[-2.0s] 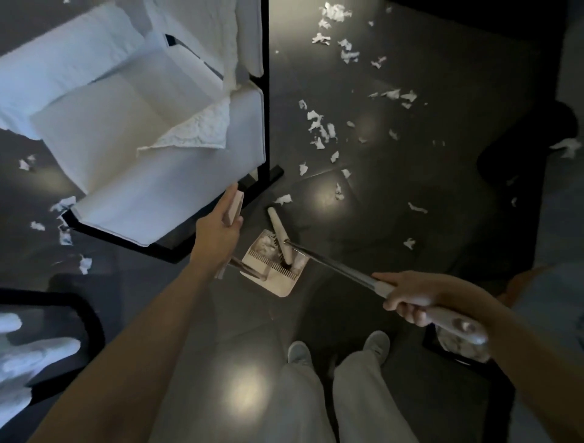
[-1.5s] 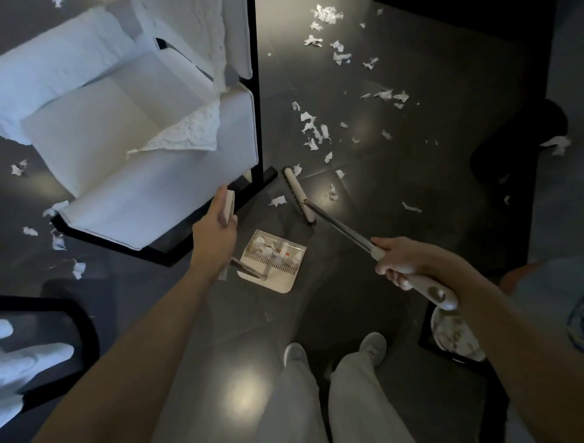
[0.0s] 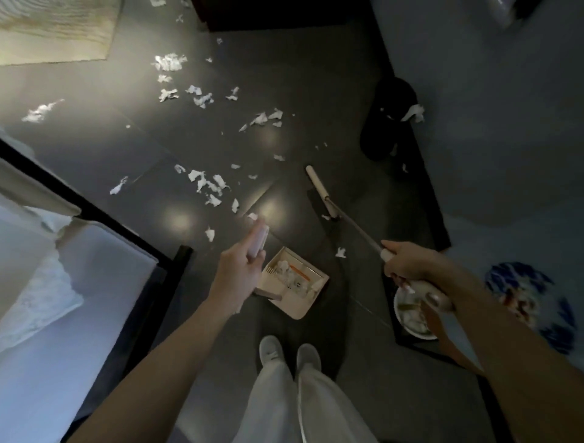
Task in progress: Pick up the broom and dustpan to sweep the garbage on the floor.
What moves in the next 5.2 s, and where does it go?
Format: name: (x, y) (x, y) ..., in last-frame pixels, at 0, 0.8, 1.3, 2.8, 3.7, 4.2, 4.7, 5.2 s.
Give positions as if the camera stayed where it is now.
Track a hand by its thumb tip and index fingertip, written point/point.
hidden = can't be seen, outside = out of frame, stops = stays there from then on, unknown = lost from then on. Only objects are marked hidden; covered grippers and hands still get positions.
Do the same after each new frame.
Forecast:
long-handled broom: (360, 232) (352, 251) (265, 215) (198, 120) (241, 96) (227, 109) (240, 86) (318, 67)
beige long-handled dustpan: (293, 283) (295, 256) (206, 271) (178, 173) (190, 123) (171, 116) (181, 90) (224, 86)
left hand: (263, 253)/(258, 214) (267, 216)/(254, 184) (161, 252)/(138, 225) (118, 177)/(88, 162) (136, 106)/(114, 83) (130, 83)/(120, 60) (154, 63)/(151, 36) (191, 63)/(189, 28)
right hand: (386, 271)/(383, 240) (408, 293)/(389, 258) (291, 244)/(287, 224) (228, 124)/(223, 126) (285, 96)/(269, 95) (248, 122)/(246, 115) (269, 100)/(269, 92) (331, 84)/(337, 77)

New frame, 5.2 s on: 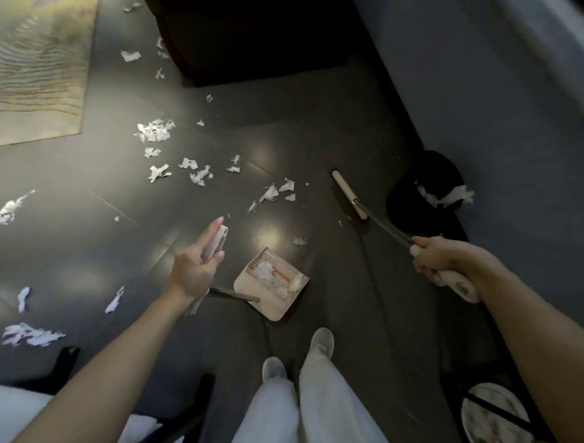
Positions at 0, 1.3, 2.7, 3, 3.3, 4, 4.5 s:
long-handled broom: (388, 227) (419, 339) (338, 353) (335, 333) (311, 359) (304, 335) (325, 167)
beige long-handled dustpan: (271, 285) (327, 322) outside outside outside (235, 399) (262, 234)
left hand: (219, 253)/(214, 215) (290, 271)/(298, 232) outside/(175, 425) outside outside/(154, 424) (179, 369)/(152, 337) (215, 214)/(193, 185)
right hand: (420, 267)/(414, 236) (477, 434)/(459, 365) (376, 389)/(365, 371) (389, 367)/(367, 334) (354, 405)/(332, 354) (380, 374)/(348, 321) (358, 187)/(349, 171)

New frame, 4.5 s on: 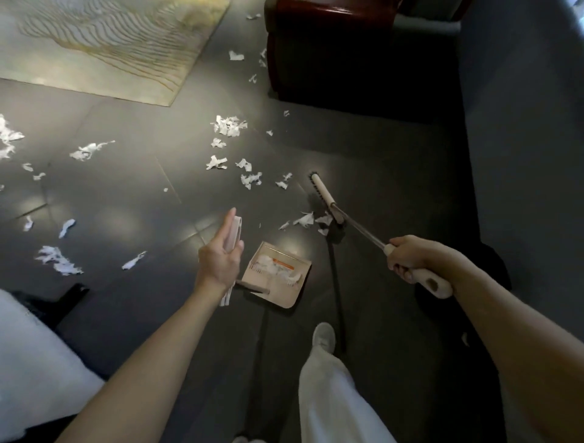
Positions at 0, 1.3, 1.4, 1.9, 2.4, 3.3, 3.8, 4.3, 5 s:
long-handled broom: (363, 232) (350, 221) (340, 212) (298, 235) (339, 232) (334, 245) (247, 198) (219, 203) (136, 169)
beige long-handled dustpan: (275, 276) (292, 238) (285, 239) (257, 242) (277, 247) (290, 238) (215, 231) (195, 234) (136, 216)
left hand: (240, 240)/(231, 207) (259, 200)/(251, 170) (251, 203)/(242, 173) (218, 202)/(206, 174) (250, 214)/(245, 182) (264, 202)/(258, 171) (174, 239)/(150, 223) (132, 247)/(98, 231) (49, 243)/(6, 234)
right hand: (388, 266)/(386, 244) (414, 258)/(394, 234) (398, 248)/(381, 225) (343, 255)/(332, 245) (400, 272)/(384, 247) (387, 281)/(373, 255) (298, 202)/(283, 200) (261, 191)/(251, 198) (186, 154)/(173, 158)

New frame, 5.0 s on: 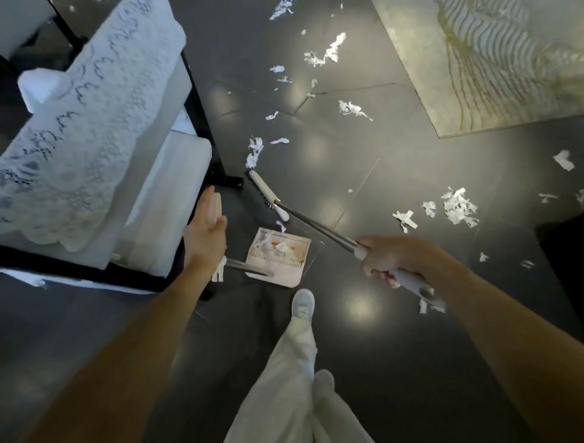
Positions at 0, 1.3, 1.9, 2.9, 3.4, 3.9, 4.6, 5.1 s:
long-handled broom: (324, 230) (298, 63) (278, 63) (360, 141) (363, 233) (328, 293) (399, 178) (412, 148)
beige long-handled dustpan: (277, 258) (264, 84) (265, 68) (298, 173) (326, 306) (295, 338) (341, 207) (374, 152)
left hand: (218, 216)/(209, 187) (229, 73)/(219, 50) (225, 57)/(212, 40) (257, 172)/(241, 149) (260, 321)/(232, 299) (227, 327)/(206, 302) (302, 189)/(294, 162) (351, 114)/(349, 90)
right hand: (369, 271)/(357, 257) (331, 72)/(328, 74) (311, 60)/(307, 65) (419, 143)/(400, 144) (422, 240)/(405, 238) (380, 300)/(367, 296) (458, 201)/(437, 197) (451, 169)/(435, 167)

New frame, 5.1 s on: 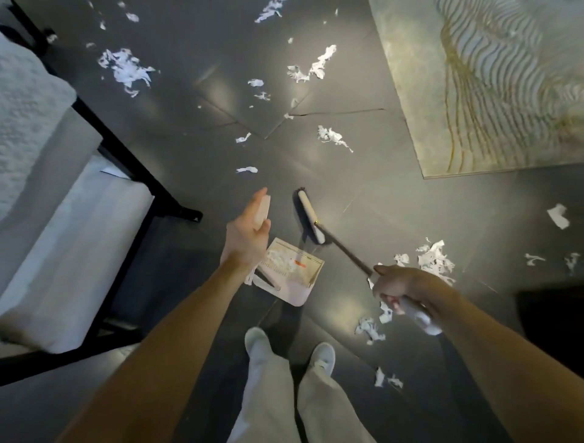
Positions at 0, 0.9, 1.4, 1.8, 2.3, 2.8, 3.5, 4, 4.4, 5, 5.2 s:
long-handled broom: (349, 254) (271, 103) (258, 99) (246, 48) (229, 50) (269, 21) (336, 34) outside outside outside outside
beige long-handled dustpan: (287, 272) (211, 135) (220, 100) (204, 68) (188, 48) (214, 12) (295, 27) (280, 9) outside outside outside
crumpled white paper scrap: (332, 137) (332, 137) (332, 137) (332, 137) (332, 137) (332, 137) (313, 15) outside hidden hidden hidden
left hand: (263, 219)/(262, 187) (176, 114)/(169, 88) (173, 69)/(160, 49) (164, 48)/(153, 24) (151, 21)/outside outside outside outside outside outside outside
right hand: (387, 299)/(374, 281) (297, 124)/(293, 122) (298, 105)/(284, 108) (284, 55)/(268, 52) (255, 54)/(249, 62) (296, 35)/(292, 37) (348, 48)/(346, 54) outside/(339, 5) (324, 5)/(317, 8) outside outside

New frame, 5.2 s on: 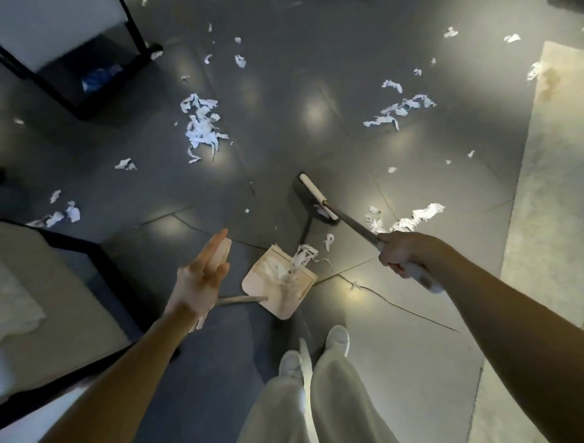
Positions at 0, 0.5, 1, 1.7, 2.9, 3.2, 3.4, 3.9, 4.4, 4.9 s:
long-handled broom: (358, 228) (330, 294) (355, 329) (362, 377) (451, 305) (514, 236) (541, 208) (494, 215) (493, 210) (489, 120)
beige long-handled dustpan: (278, 282) (275, 299) (280, 341) (297, 349) (383, 283) (415, 243) (432, 226) (447, 209) (440, 206) (437, 131)
pile of torn white paper: (406, 220) (406, 220) (406, 220) (406, 220) (406, 220) (406, 220) (406, 220) (391, 227) hidden hidden
left hand: (226, 258)/(223, 227) (228, 253)/(228, 224) (243, 289)/(251, 257) (278, 299)/(291, 267) (359, 236)/(382, 207) (394, 198)/(404, 167) (401, 174)/(419, 143) (405, 155)/(427, 123) (406, 163)/(418, 133) (399, 94)/(409, 63)
right hand: (387, 259)/(378, 252) (376, 332)/(362, 322) (411, 397)/(386, 373) outside/(393, 415) (490, 382)/(475, 334) (543, 291)/(526, 267) (570, 250)/(549, 238) (518, 259)/(502, 246) (532, 245)/(514, 229) (509, 152)/(503, 149)

